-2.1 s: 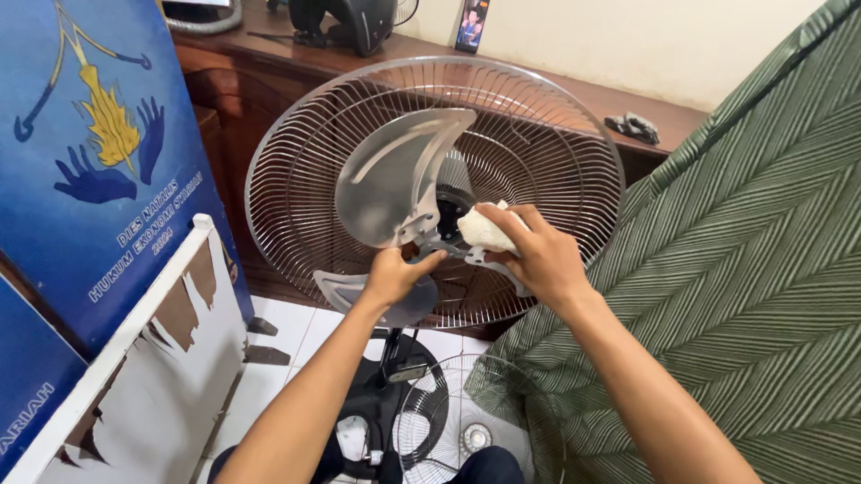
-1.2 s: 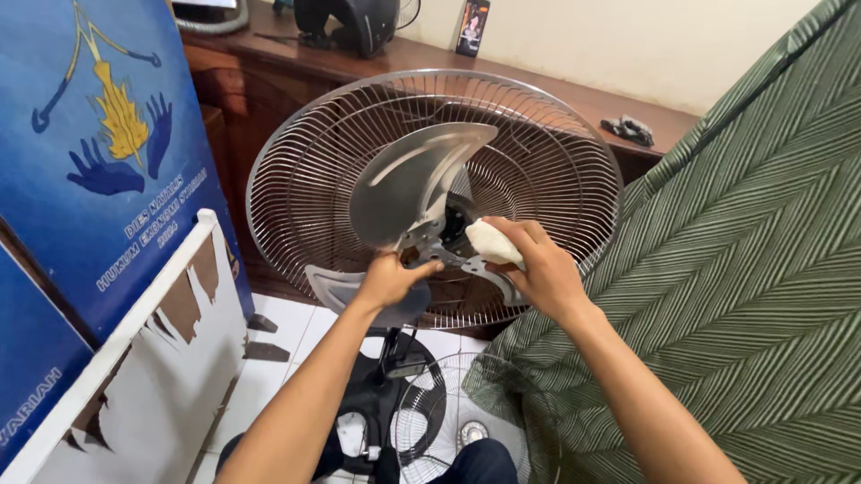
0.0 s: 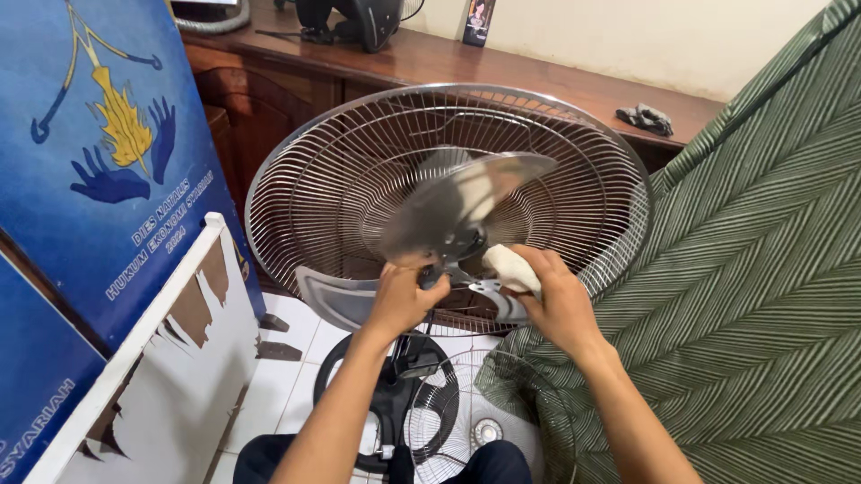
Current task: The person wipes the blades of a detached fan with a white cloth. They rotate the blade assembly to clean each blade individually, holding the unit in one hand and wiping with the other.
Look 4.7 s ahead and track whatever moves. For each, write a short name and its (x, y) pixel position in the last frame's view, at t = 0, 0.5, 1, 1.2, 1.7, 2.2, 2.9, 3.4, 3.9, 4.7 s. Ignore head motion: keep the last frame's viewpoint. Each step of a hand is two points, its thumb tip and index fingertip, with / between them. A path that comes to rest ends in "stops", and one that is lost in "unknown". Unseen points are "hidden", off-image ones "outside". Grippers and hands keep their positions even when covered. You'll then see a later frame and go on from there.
three-blade metal fan propeller: (437, 269) (442, 316) (430, 273) (424, 254) (444, 276) (421, 262) (427, 274) (418, 296) (413, 310) (420, 328)
white cloth: (513, 268) (511, 308) (513, 247) (541, 215) (528, 218) (512, 187) (556, 191) (486, 229) (448, 258) (554, 226)
left hand: (444, 280)/(439, 261) (457, 330)/(463, 306) (454, 268)/(454, 266) (441, 245)/(446, 245) (411, 245)/(457, 252) (420, 238)/(437, 253) (439, 247)/(442, 261) (406, 277)/(438, 274) (411, 285)/(438, 296) (426, 304)/(436, 318)
right hand: (514, 293)/(511, 245) (532, 328)/(507, 292) (503, 276)/(512, 234) (524, 242)/(550, 203) (495, 254)/(536, 230) (503, 198)/(537, 179) (550, 193)/(590, 160) (473, 259)/(493, 217) (452, 293)/(464, 248) (556, 225)/(580, 206)

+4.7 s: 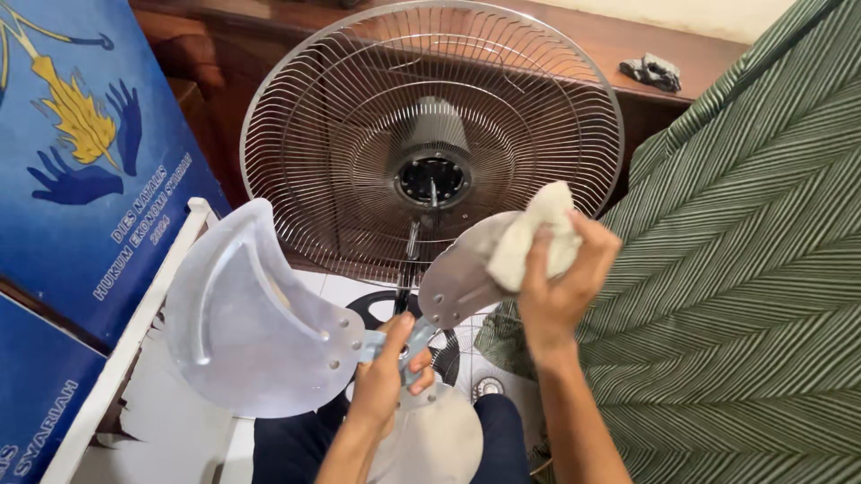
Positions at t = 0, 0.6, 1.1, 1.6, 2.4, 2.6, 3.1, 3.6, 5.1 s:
three-blade metal fan propeller: (401, 343) (390, 344) (393, 344) (382, 348) (367, 358) (364, 362) (343, 362) (336, 367) (381, 303)
white cloth: (535, 237) (450, 281) (439, 298) (439, 303) (505, 259) (482, 270) (456, 299) (441, 299) (424, 278)
left hand: (405, 318)/(416, 331) (397, 316)/(409, 328) (398, 315)/(418, 333) (395, 317)/(411, 337) (374, 328)/(391, 345) (370, 327)/(385, 348) (349, 330)/(365, 351) (342, 334)/(358, 354) (381, 274)/(411, 272)
right hand: (538, 234)/(563, 217) (462, 284)/(479, 264) (438, 313)/(453, 283) (445, 308)/(453, 278) (515, 256)/(531, 236) (484, 266)/(505, 242) (454, 299)/(465, 271) (441, 299)/(452, 271) (412, 289)/(431, 254)

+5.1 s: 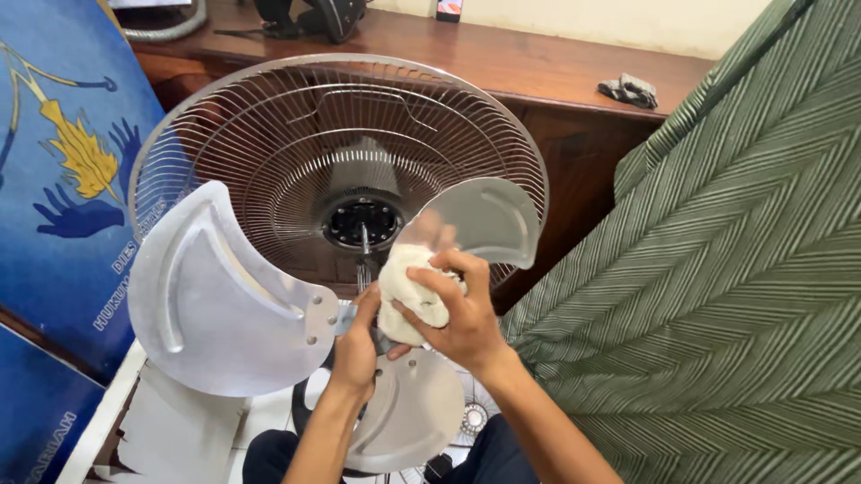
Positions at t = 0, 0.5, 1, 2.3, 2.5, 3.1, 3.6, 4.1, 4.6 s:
three-blade metal fan propeller: (374, 317) (359, 317) (366, 327) (347, 348) (350, 351) (349, 350) (345, 352) (346, 356) (338, 360)
white cloth: (413, 290) (391, 292) (391, 294) (458, 244) (420, 273) (386, 308) (375, 325) (366, 329) (376, 326)
left hand: (373, 289)/(402, 286) (357, 305)/(376, 301) (373, 312)/(399, 330) (355, 322)/(366, 340) (361, 315)/(376, 338) (351, 318)/(376, 334) (350, 329)/(379, 332) (363, 343)/(384, 355) (341, 334)/(370, 340)
right hand: (403, 302)/(418, 267) (391, 309)/(407, 277) (404, 297)/(418, 270) (457, 252)/(476, 229) (426, 281)/(442, 254) (400, 318)/(397, 293) (379, 333)/(368, 309) (374, 339)/(366, 318) (386, 345)/(387, 318)

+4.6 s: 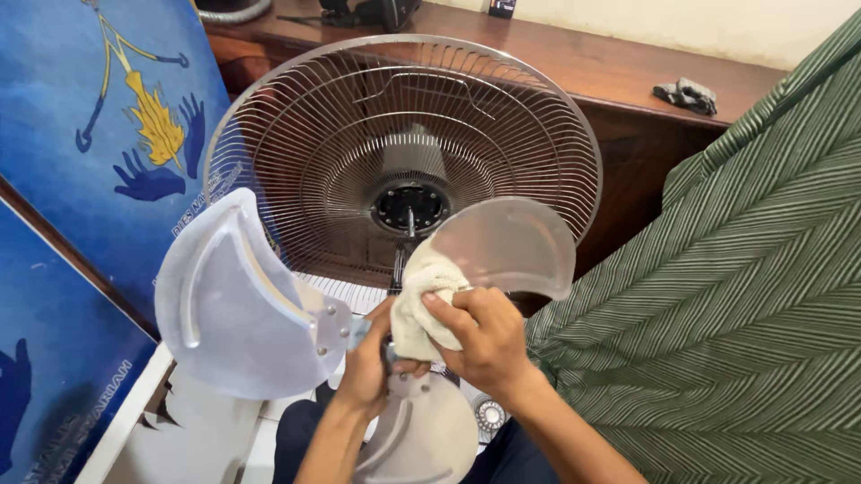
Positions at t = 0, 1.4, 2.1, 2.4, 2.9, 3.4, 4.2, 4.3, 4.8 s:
three-blade metal fan propeller: (387, 332) (390, 327) (382, 352) (375, 354) (386, 364) (378, 368) (423, 357) (425, 362) (404, 391)
white cloth: (426, 304) (426, 307) (492, 260) (488, 262) (456, 328) (550, 312) (548, 328) (546, 327) (526, 373)
left hand: (392, 308)/(418, 317) (391, 313)/(414, 314) (394, 325)/(408, 348) (387, 331)/(397, 349) (406, 355)/(413, 370) (392, 355)/(403, 367) (402, 331)/(447, 358) (397, 339)/(459, 369) (355, 376)/(429, 414)
right hand: (434, 323)/(439, 296) (439, 327)/(450, 298) (485, 260)/(519, 241) (468, 282)/(505, 209) (454, 345)/(439, 297) (524, 330)/(520, 280) (523, 302)/(530, 284) (519, 309)/(524, 291) (532, 395)/(490, 387)

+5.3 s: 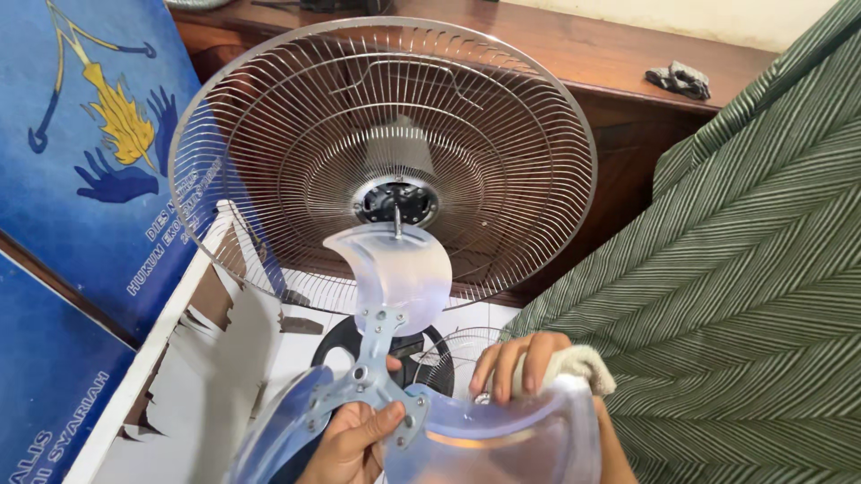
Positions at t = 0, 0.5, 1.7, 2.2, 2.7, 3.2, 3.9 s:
three-blade metal fan propeller: (366, 379) (368, 449) (314, 303) (343, 344) (342, 341) (332, 335) (321, 343)
white cloth: (572, 368) (625, 333) (435, 290) (424, 313) (518, 254) (415, 319) (446, 315)
left hand: (397, 408)/(397, 363) (411, 479)/(408, 431) (320, 297)/(406, 257) (349, 313)/(423, 254) (345, 306)/(444, 270) (338, 297)/(432, 269) (331, 306)/(423, 279)
right hand: (581, 416)/(533, 386) (640, 328)/(615, 284) (430, 312)/(447, 268) (411, 350)/(441, 297) (532, 248)/(561, 206) (403, 347)/(410, 304) (438, 350)/(463, 301)

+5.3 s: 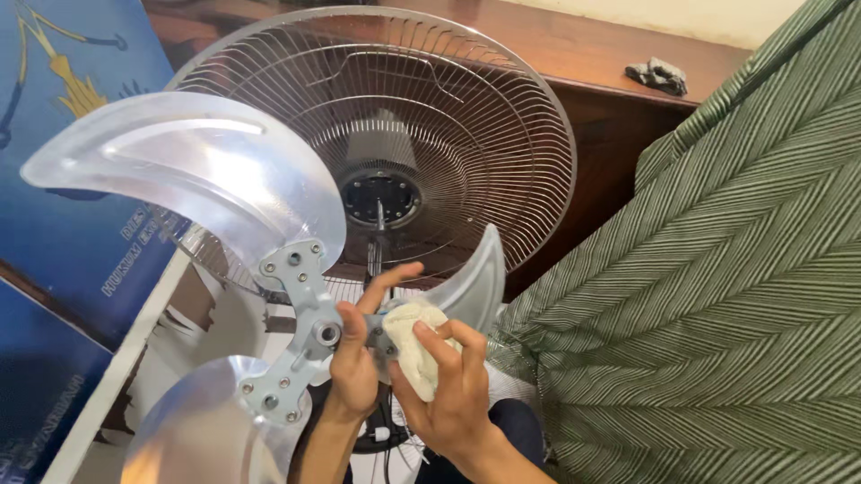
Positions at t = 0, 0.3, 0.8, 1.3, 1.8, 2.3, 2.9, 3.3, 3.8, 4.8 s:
three-blade metal fan propeller: (327, 332) (346, 325) (364, 314) (361, 312) (336, 308) (336, 313) (340, 309) (311, 309) (314, 313) (307, 317)
white cloth: (417, 343) (409, 343) (441, 317) (422, 318) (480, 318) (435, 342) (416, 342) (456, 358) (432, 359) (553, 301)
left hand: (340, 304)/(413, 275) (358, 343)/(388, 278) (362, 342)/(383, 269) (349, 301)/(375, 261) (345, 302)/(352, 253) (336, 306)/(356, 259) (333, 299)/(356, 255) (309, 297)/(325, 252) (307, 301)/(328, 257) (303, 306)/(330, 270)
right hand: (399, 364)/(426, 327) (384, 365)/(399, 337) (422, 335)/(444, 304) (403, 335)/(416, 305) (461, 327)/(474, 301) (416, 359)/(418, 339) (396, 364)/(394, 341) (438, 373)/(439, 353) (424, 384)/(414, 360) (545, 290)/(566, 276)

